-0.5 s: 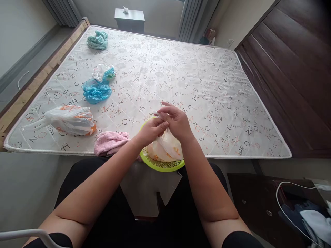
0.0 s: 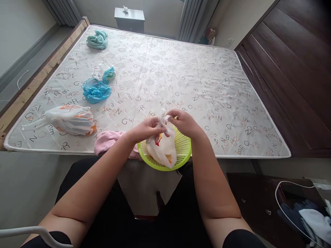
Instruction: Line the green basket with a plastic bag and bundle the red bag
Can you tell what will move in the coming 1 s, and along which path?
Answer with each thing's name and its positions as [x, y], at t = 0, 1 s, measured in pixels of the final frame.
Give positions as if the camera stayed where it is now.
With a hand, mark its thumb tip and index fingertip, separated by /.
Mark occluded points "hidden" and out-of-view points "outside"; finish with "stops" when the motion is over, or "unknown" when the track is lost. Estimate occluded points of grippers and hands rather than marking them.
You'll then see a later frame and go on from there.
translucent plastic bag with red contents: [162, 146] [159, 140]
left hand: [169, 129]/[166, 126] [161, 122]/[157, 121]
right hand: [167, 117]/[166, 117] [156, 125]/[157, 114]

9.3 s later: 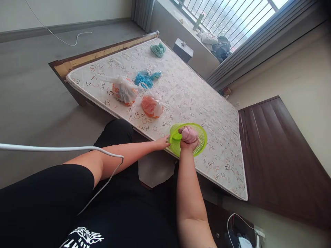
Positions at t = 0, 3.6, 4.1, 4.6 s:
green plastic basket: hidden [179, 146] [188, 155] [186, 152]
pink cloth: [189, 134] [183, 145] [178, 147] [173, 149]
right hand: [195, 135]/[191, 130] [194, 140]/[190, 138] unknown

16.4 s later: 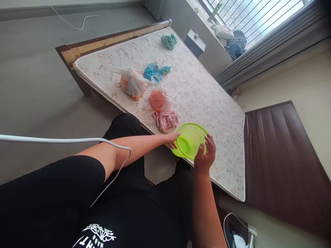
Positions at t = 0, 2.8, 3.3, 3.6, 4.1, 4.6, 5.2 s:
green plastic basket: [190, 141] [197, 143] stops
translucent plastic bag with red contents: [159, 100] [159, 100] [159, 100] [161, 104] [158, 100] [161, 140] [152, 160]
right hand: [202, 143]/[203, 136] [173, 158]/[172, 165] [173, 157]/[172, 164] [174, 158]/[173, 164] [175, 160]/[173, 164] [175, 161]/[173, 162] [168, 159]/[166, 155]

